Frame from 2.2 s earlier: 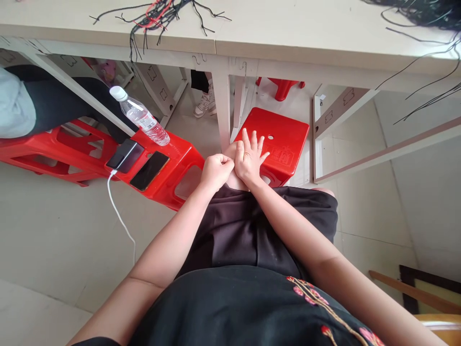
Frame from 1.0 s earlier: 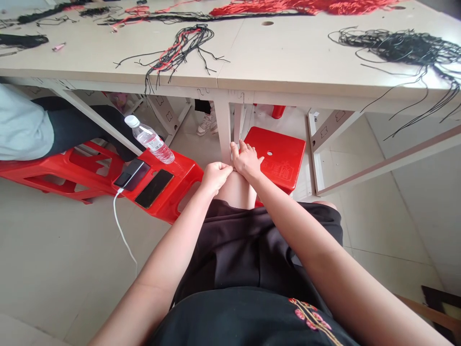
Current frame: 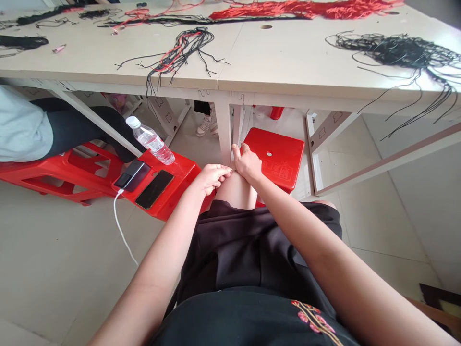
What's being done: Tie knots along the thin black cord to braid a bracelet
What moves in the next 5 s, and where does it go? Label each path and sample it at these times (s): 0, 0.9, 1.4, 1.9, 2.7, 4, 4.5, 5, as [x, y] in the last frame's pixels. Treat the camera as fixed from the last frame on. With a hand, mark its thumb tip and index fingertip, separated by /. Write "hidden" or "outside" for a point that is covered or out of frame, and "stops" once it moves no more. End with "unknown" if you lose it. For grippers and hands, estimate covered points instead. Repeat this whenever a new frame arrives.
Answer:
thin black cord: [234, 170] [231, 172] [230, 173] [229, 174] [224, 174] [217, 182] [215, 181] [229, 177]
left hand: [233, 172]/[231, 173] [225, 170]/[225, 168] [225, 174]/[224, 174] [220, 175]/[222, 170] [212, 179]/[213, 176] [193, 194]/[191, 190] [190, 186]/[190, 181] [222, 183]/[217, 179]
right hand: [233, 144]/[241, 145] [233, 146]/[241, 146] [232, 147]/[239, 147] [232, 147]/[239, 148] [232, 149]/[238, 151] [237, 151]/[238, 156] [237, 150]/[237, 159] [236, 148]/[236, 159]

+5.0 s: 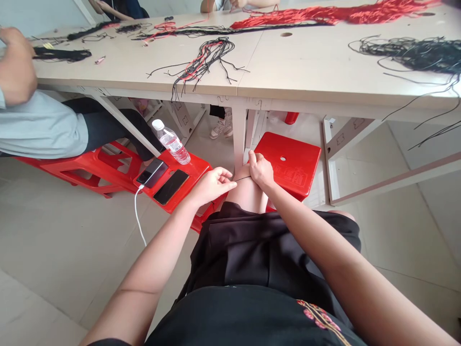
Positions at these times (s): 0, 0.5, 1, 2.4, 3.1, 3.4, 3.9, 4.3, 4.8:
thin black cord: [243, 178] [253, 178] [264, 154] [301, 52] [302, 51] [301, 52] [293, 79] [274, 150] [275, 160]
left hand: [237, 183]/[232, 179] [249, 176]/[249, 182] [268, 152]/[262, 160] [272, 57]/[275, 57] [272, 58]/[274, 56] [272, 58]/[274, 56] [285, 82]/[290, 72] [271, 152]/[274, 153] [265, 162]/[264, 167]
right hand: [251, 151]/[250, 161] [254, 148]/[248, 161] [267, 155]/[261, 156] [334, 51]/[328, 58] [333, 51]/[328, 58] [333, 51]/[328, 57] [303, 73]/[300, 85] [276, 148]/[276, 160] [284, 166]/[279, 163]

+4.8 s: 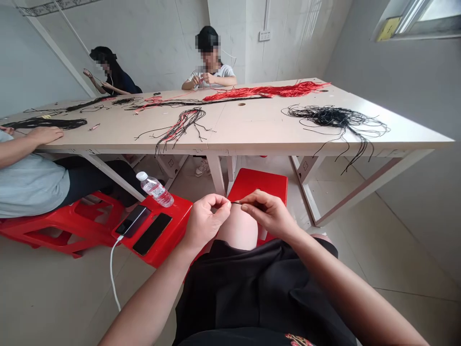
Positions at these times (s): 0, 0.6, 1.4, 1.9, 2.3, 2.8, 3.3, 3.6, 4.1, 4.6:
thin black cord: [236, 203] [257, 217] [253, 224] [249, 224] [250, 234] [250, 225] [258, 229] [249, 227] stops
left hand: [229, 205]/[230, 208] [253, 219]/[249, 224] [252, 231]/[247, 234] [243, 229]/[239, 232] [250, 238]/[245, 242] [246, 232]/[243, 235] [249, 235]/[245, 240] [242, 227]/[239, 231] [245, 228]/[242, 233] [248, 229]/[247, 233]
right hand: [241, 207]/[239, 204] [262, 217]/[263, 222] [265, 212]/[265, 212] [260, 233]/[256, 225] unknown

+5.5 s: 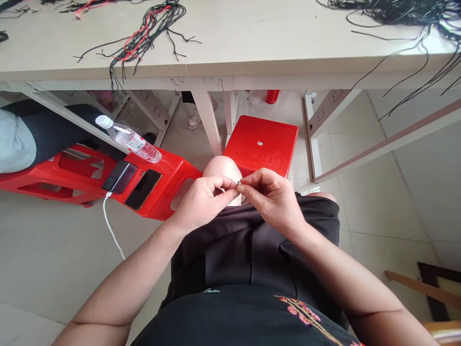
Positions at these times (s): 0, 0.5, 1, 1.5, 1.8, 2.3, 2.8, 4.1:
thin black cord: [240, 188] [241, 194] [238, 194] [247, 196] [245, 190] [241, 181] [233, 180] [230, 177]
left hand: [239, 191]/[239, 194] [240, 200]/[235, 204] [237, 198]/[232, 203] [244, 199]/[242, 203] [239, 191]/[238, 197] [236, 183]/[237, 189] [227, 185]/[223, 188] [228, 181]/[228, 185]
right hand: [238, 188]/[243, 188] [246, 177]/[247, 179] [254, 201]/[245, 204] [245, 195]/[244, 196] [244, 195]/[242, 195] [240, 184]/[239, 190] [227, 183]/[232, 191] [233, 182]/[232, 189]

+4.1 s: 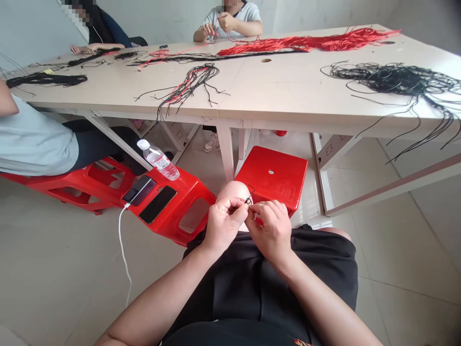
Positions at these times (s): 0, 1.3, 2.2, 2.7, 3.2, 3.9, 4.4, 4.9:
thin black cord: [249, 202] [252, 203] [252, 204] [252, 204] [253, 205] [259, 215] stops
left hand: [247, 205]/[247, 209] [246, 200]/[243, 203] [250, 201]/[249, 206] [256, 204]/[253, 209] [257, 207]/[256, 209] [256, 215]/[253, 218] [256, 218]/[250, 223] [258, 224]/[253, 227]
right hand: [251, 207]/[250, 213] [259, 221]/[263, 217] [255, 218]/[250, 216] [258, 208]/[254, 209] [255, 204]/[254, 207] [285, 192]/[284, 190] [267, 212]/[265, 217] [274, 201]/[273, 209]

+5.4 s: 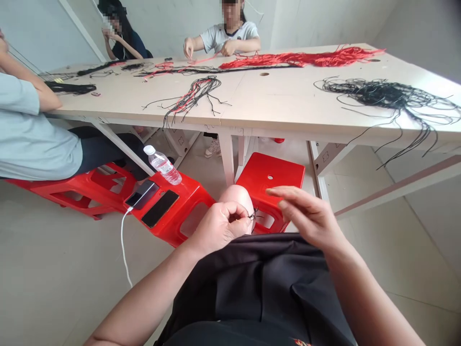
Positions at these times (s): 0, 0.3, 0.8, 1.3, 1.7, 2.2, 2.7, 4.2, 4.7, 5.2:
thin black cord: [253, 217] [257, 220] [258, 216] [251, 211] [255, 211] [254, 211] [257, 211] [246, 227] [242, 232] [243, 241]
left hand: [251, 220]/[246, 225] [252, 223]/[246, 230] [257, 230]/[253, 233] [255, 214]/[248, 221] [256, 212]/[250, 217] [258, 211]/[253, 218] [261, 215]/[255, 221] [249, 229]/[243, 237] [246, 246]/[246, 245] [247, 255]/[246, 250]
right hand: [278, 208]/[266, 199] [259, 219]/[246, 218] [268, 203]/[261, 206] [255, 222]/[254, 219] [266, 213]/[264, 212] [259, 216]/[259, 216] [265, 215]/[261, 218] [254, 227]/[250, 234] unknown

